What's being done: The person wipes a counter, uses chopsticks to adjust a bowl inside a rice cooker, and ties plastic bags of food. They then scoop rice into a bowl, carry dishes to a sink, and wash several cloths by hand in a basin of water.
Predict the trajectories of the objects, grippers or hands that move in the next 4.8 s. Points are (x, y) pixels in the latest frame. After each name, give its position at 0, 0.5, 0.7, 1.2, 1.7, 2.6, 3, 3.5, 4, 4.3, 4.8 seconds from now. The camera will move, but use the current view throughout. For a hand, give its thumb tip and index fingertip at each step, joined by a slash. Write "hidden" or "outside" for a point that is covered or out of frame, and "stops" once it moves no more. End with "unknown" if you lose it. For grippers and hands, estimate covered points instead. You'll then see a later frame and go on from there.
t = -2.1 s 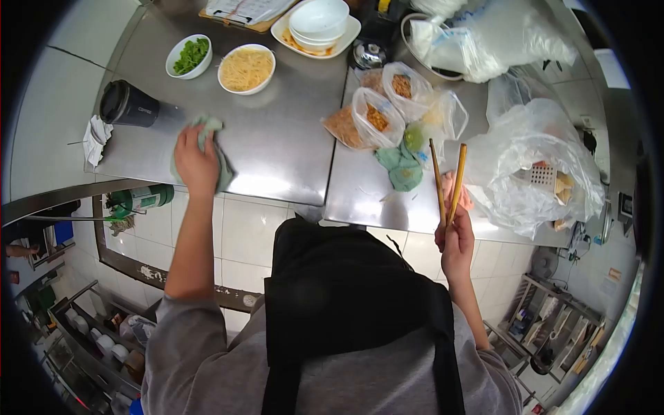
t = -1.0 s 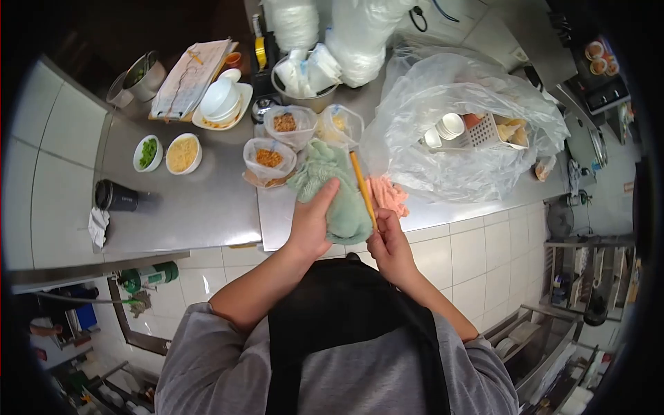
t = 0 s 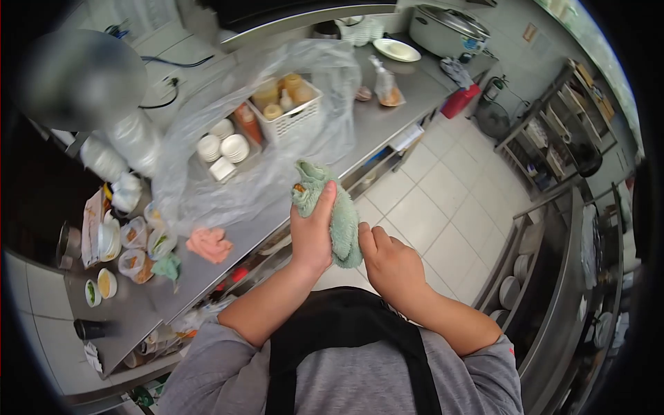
large pale green cloth: (332, 213) (392, 95) (446, 95) (493, 79) (501, 70) (467, 10) (460, 11) (474, 12) (473, 16) (471, 15) (470, 6)
pair of wooden chopsticks: (364, 213) (464, 168) (489, 135) (513, 116) (505, 78) (495, 34) (496, 31) (499, 34) (503, 44) (499, 36) (495, 30)
left hand: (329, 182)/(329, 180) (388, 73)/(386, 76) (443, 77)/(439, 81) (494, 69)/(490, 70) (502, 65)/(499, 66) (464, 10)/(466, 8) (462, 12)/(457, 8) (473, 9)/(474, 9) (473, 15)/(472, 14) (470, 14)/(471, 14) (471, 8)/(471, 7)
right hand: (371, 250)/(367, 228) (478, 191)/(480, 180) (499, 149)/(500, 147) (520, 125)/(520, 125) (513, 87)/(511, 81) (502, 36)/(499, 36) (500, 35)/(498, 35) (502, 39)/(499, 37) (508, 49)/(508, 48) (505, 41)/(503, 41) (502, 30)/(502, 30)

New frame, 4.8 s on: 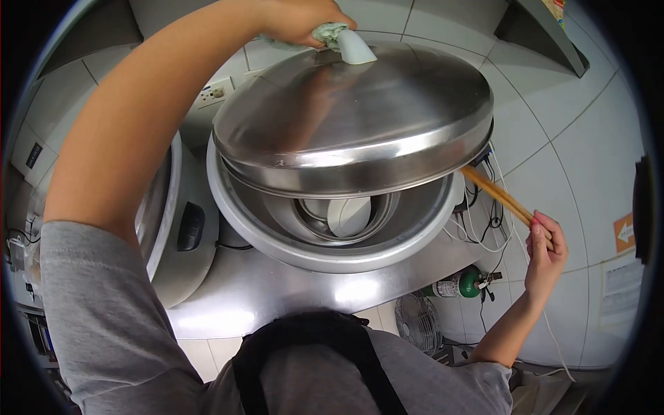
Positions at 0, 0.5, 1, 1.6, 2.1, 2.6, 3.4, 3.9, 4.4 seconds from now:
large pale green cloth: (326, 33) (335, 34) (339, 56) (299, 76) (65, 374) outside outside outside (104, 402)
pair of wooden chopsticks: (500, 197) (327, 196) (361, 237) hidden hidden hidden hidden hidden hidden
steel rice cooker lid with white handle: (353, 116) (345, 117) (344, 134) (328, 145) (328, 145) (328, 145) hidden hidden hidden
grey cloth: (137, 311) (137, 311) (137, 311) (137, 311) (137, 311) (131, 307) (95, 320) (107, 306) (130, 314)
left hand: (322, 44)/(340, 35) (328, 45)/(342, 39) (328, 61)/(355, 55) (275, 61)/(340, 48) unknown
right hand: (541, 219)/(539, 212) (342, 199)/(347, 185) (389, 234)/(405, 207) (465, 283)/(474, 266) (313, 340)/(308, 330) (132, 349)/(119, 333) (90, 336)/(83, 337) (96, 314)/(91, 305) (118, 317)/(117, 310)

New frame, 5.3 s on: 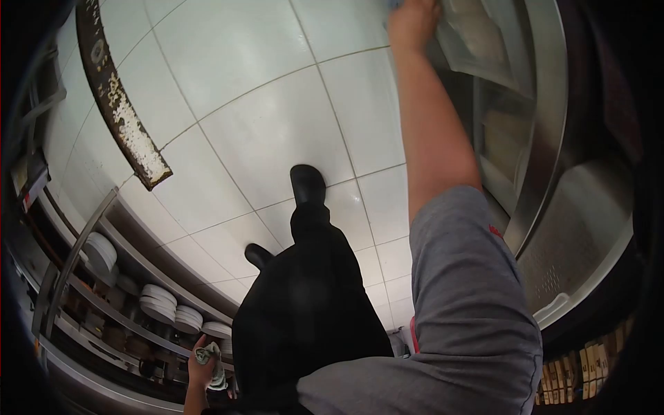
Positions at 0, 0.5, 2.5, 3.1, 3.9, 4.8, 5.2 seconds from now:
grey cloth: (395, 8) (425, 252) (300, 380) hidden hidden hidden hidden
left hand: (214, 357)/(204, 336) (214, 348)/(207, 327) (148, 369)/(135, 349) unknown
right hand: (409, 6)/outside (448, 229)/(449, 225) outside unknown

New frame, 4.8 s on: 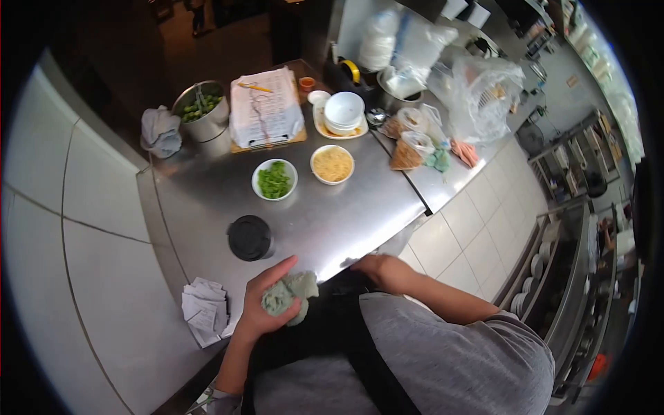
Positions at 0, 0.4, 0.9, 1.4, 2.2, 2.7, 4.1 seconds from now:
large pale green cloth: (288, 296) (363, 228) (375, 207) stops
left hand: (296, 298)/(290, 260) (376, 223)/(367, 214) (400, 207)/(393, 168) (415, 161)/(407, 147) (412, 112)/(402, 114) (409, 102)/(405, 103) (407, 137)/(407, 111)
right hand: (370, 271)/(357, 264) (435, 205)/(433, 201) (458, 170)/(457, 166) (463, 165)/(457, 157) (433, 114)/(431, 119) (436, 105)/(436, 106) (429, 130)/(429, 126)

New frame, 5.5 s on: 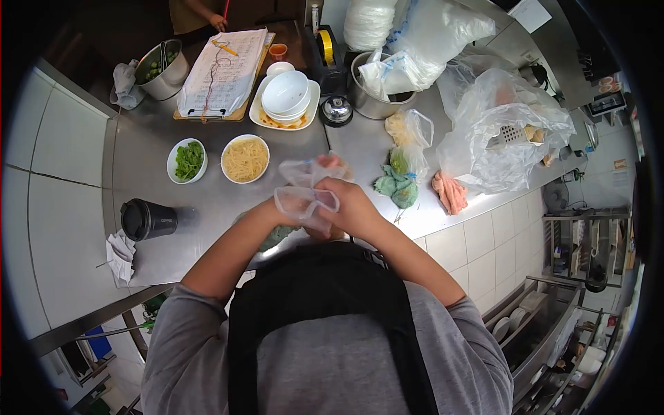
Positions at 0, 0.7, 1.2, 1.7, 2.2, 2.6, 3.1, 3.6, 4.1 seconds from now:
clear bag of orange fried food: (316, 207) (336, 215) (327, 213) (350, 220) (454, 288) (415, 140) (351, 230) (342, 239) (337, 220)
left hand: (325, 225)/(340, 182) (340, 215)/(348, 195) (344, 210)/(352, 193) (371, 216)/(373, 202) (545, 264)/(542, 257) (409, 131)/(405, 132) (365, 227)/(362, 221) (338, 231)/(342, 227) (331, 210)/(333, 206)
right hand: (317, 211)/(323, 173) (355, 208)/(354, 194) (369, 216)/(369, 216) (390, 216)/(394, 200) (522, 220)/(513, 216) (408, 153)/(396, 164) (373, 224)/(372, 227) (361, 238)/(360, 227) (345, 223)/(344, 218)

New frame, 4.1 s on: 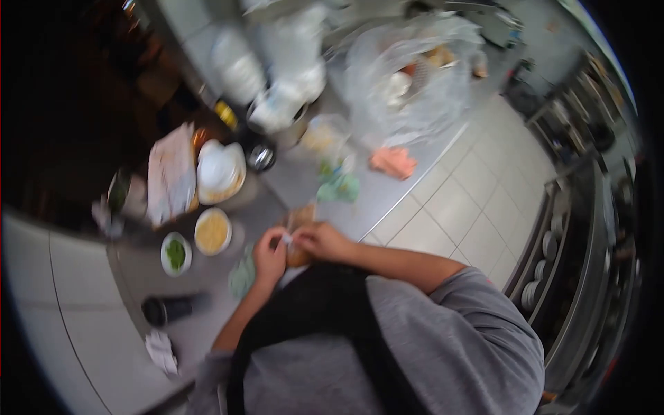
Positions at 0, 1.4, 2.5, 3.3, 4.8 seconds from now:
clear bag of orange fried food: (299, 241) (291, 218) hidden hidden hidden
pink cloth: (393, 162) (393, 162) (386, 159) (353, 182) hidden
small stained green cloth: (338, 187) (338, 187) (338, 187) (319, 207) (236, 277)
left hand: (285, 236)/(284, 231) (298, 216)/(296, 213) (348, 221)/(343, 204) (328, 220)/(324, 204) (238, 279)/(224, 272)
right hand: (297, 240)/(295, 236) (290, 230)/(278, 202) (390, 170)/(382, 154) (344, 199)/(343, 180) (242, 229)/(243, 235)

